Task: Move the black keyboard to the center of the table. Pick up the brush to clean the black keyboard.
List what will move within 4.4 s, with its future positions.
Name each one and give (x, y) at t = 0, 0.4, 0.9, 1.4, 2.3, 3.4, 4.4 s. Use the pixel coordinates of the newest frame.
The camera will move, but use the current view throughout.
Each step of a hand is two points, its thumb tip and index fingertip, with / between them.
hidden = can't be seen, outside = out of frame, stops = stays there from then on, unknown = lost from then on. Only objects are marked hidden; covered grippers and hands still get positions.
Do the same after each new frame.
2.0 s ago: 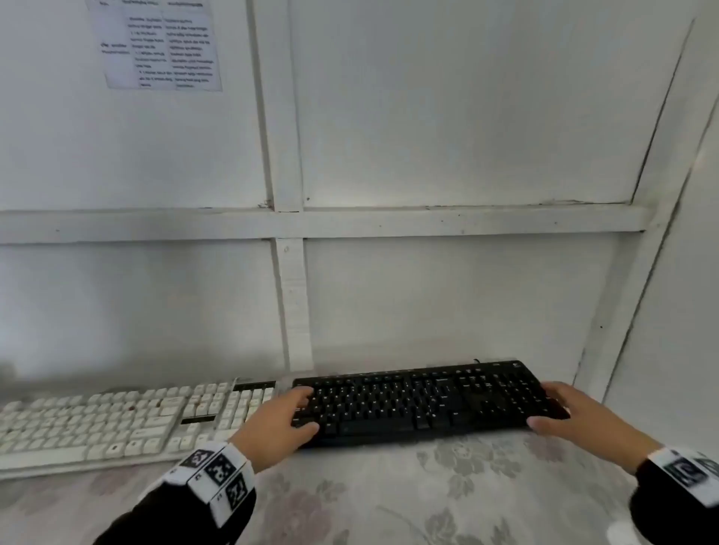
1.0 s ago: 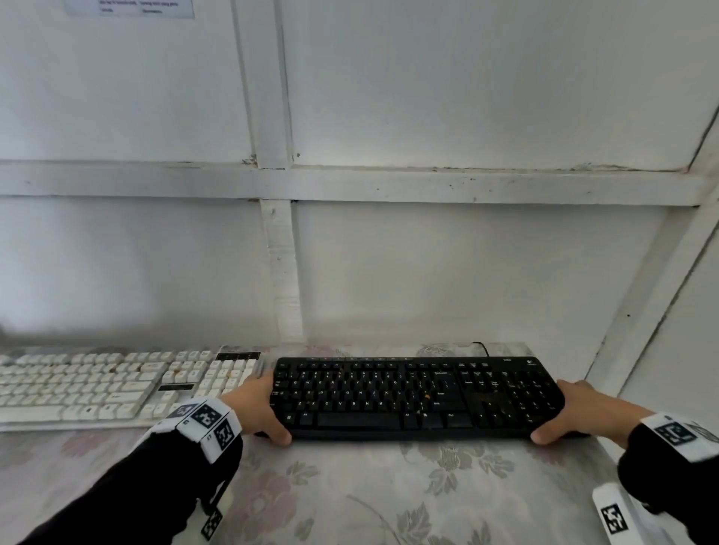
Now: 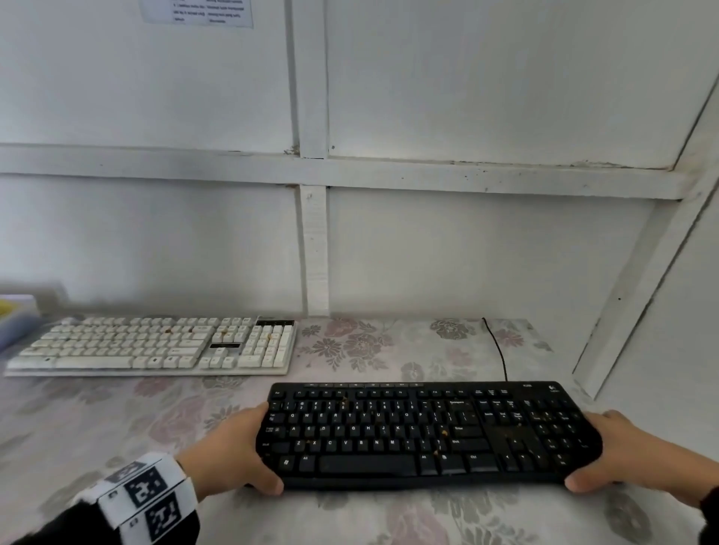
black keyboard: (425, 433) (369, 442) (294, 436) (280, 439) (293, 442) stops
translucent plastic container: (13, 323) (13, 323) (13, 323) (13, 323) (13, 323) (37, 351) outside
green hand brush with yellow bristles: (5, 308) (5, 308) (5, 308) (5, 308) (5, 308) (17, 323) outside
left hand: (279, 495)/(294, 420) (175, 520)/(212, 437) (49, 526)/(111, 429) (23, 520)/(74, 430) outside outside outside
right hand: (576, 517)/(558, 446) (495, 502)/(492, 451) (380, 511)/(395, 453) (344, 532)/(371, 467) (193, 445)/(249, 379) outside outside

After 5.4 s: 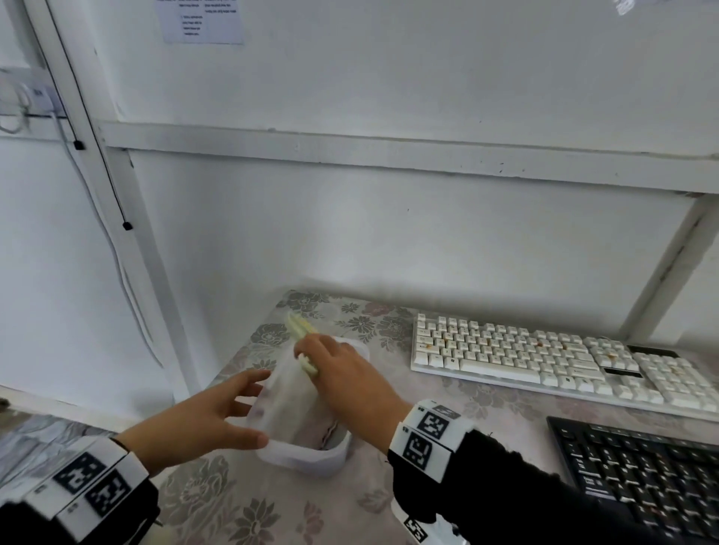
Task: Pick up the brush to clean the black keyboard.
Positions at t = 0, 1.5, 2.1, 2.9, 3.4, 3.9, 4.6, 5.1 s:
black keyboard: (672, 489) (658, 490) (652, 485) (649, 472) (646, 474) (640, 475) stops
translucent plastic container: (306, 410) outside stops
green hand brush with yellow bristles: (302, 337) outside outside outside outside outside outside outside
left hand: (279, 451)/(283, 373) outside/(604, 440) outside/(574, 469) outside/(577, 428) outside/(578, 431) outside/(575, 433) outside/(570, 427) outside/(579, 431)
right hand: (307, 365)/(294, 350) outside outside outside outside outside outside outside

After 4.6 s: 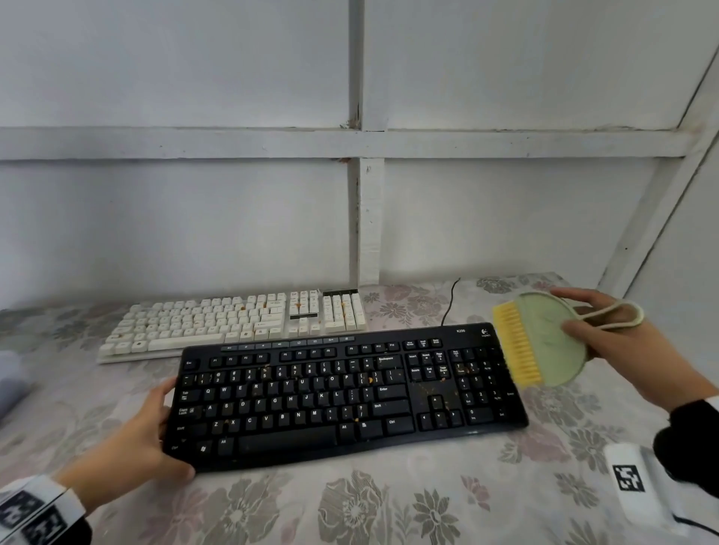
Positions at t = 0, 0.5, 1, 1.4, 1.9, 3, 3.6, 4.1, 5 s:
green hand brush with yellow bristles: (541, 339) (549, 380) (549, 341) (548, 392) (520, 348) (533, 373) (513, 391) (503, 349) (493, 382)
right hand: (558, 321)/(548, 295) (568, 362)/(551, 341) (569, 322)/(550, 296) (559, 367)/(536, 348) (530, 328)/(510, 301) (536, 344)/(524, 325) (514, 369)/(500, 349) (509, 326)/(492, 301) (498, 360)/(482, 340)

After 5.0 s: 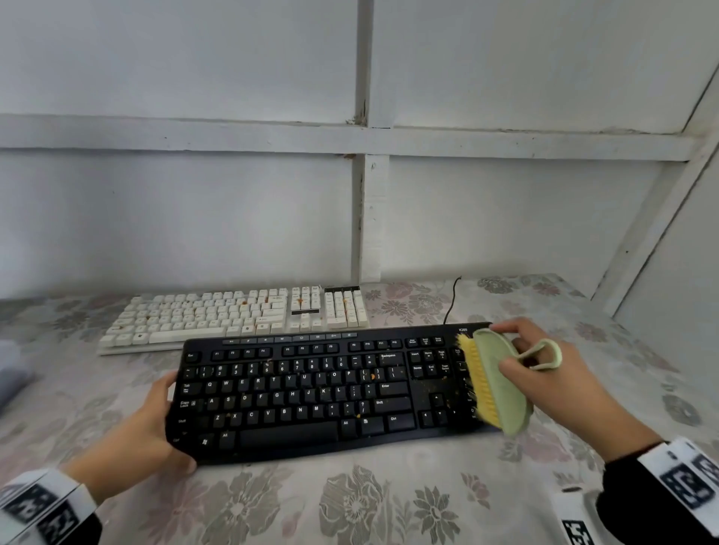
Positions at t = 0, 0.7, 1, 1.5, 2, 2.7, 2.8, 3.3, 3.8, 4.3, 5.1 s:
green hand brush with yellow bristles: (495, 381) (506, 396) (495, 360) (486, 399) (473, 350) (459, 348) (462, 377) (468, 349) (484, 417) (450, 386) (457, 420)
right hand: (501, 359)/(486, 339) (509, 375)/(492, 353) (506, 334)/(491, 310) (488, 373)/(475, 354) (477, 325)/(465, 304) (467, 323)/(454, 302) (466, 347)/(452, 329) (479, 321)/(466, 299) (481, 375)/(463, 361) (458, 360)/(442, 338) (458, 391)/(439, 375)

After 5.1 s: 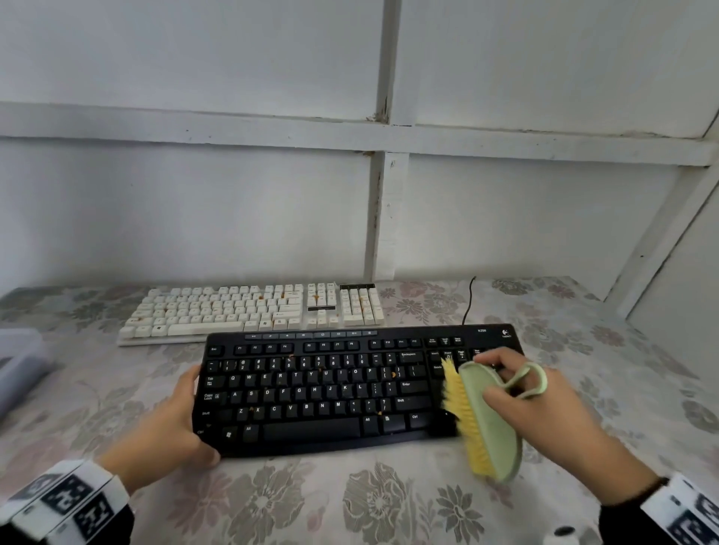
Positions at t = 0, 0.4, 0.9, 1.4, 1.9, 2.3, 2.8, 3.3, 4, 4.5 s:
green hand brush with yellow bristles: (484, 420) (457, 347) (479, 421) (462, 396) (443, 342) (447, 425) (436, 354) (450, 434) (429, 414) (424, 344)
right hand: (483, 391)/(465, 375) (464, 321)/(451, 298) (477, 380)/(459, 365) (465, 370)/(452, 351) (451, 314)/(440, 295) (448, 394)/(435, 381) (443, 324)/(435, 305) (443, 392)/(431, 381) (432, 387)/(419, 367) (435, 321)/(425, 300)

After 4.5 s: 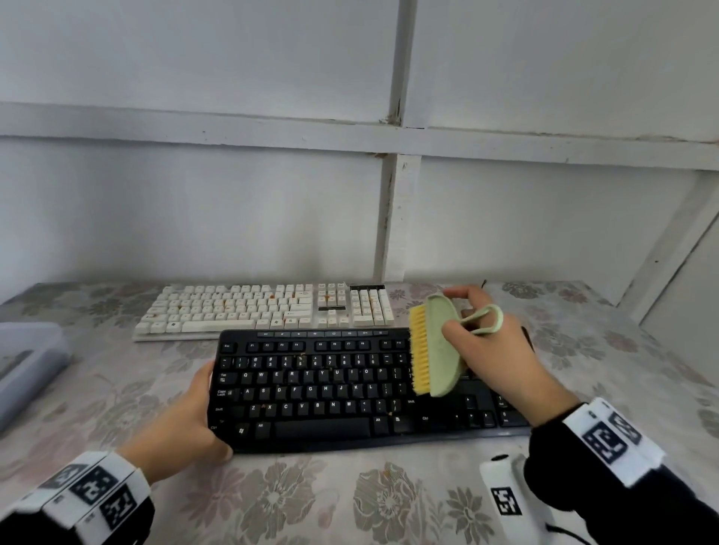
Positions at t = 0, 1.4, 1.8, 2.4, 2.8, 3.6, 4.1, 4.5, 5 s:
green hand brush with yellow bristles: (436, 345) (429, 419) (414, 374) (424, 351) (398, 396) (393, 398) (388, 337) (380, 409) (375, 346)
right hand: (447, 322)/(437, 301) (431, 377)/(417, 360) (420, 348)/(411, 326) (434, 320)/(427, 301) (400, 367)/(390, 345) (397, 373)/(383, 351) (400, 318)/(395, 287) (383, 391)/(369, 361) (386, 330)/(377, 298)

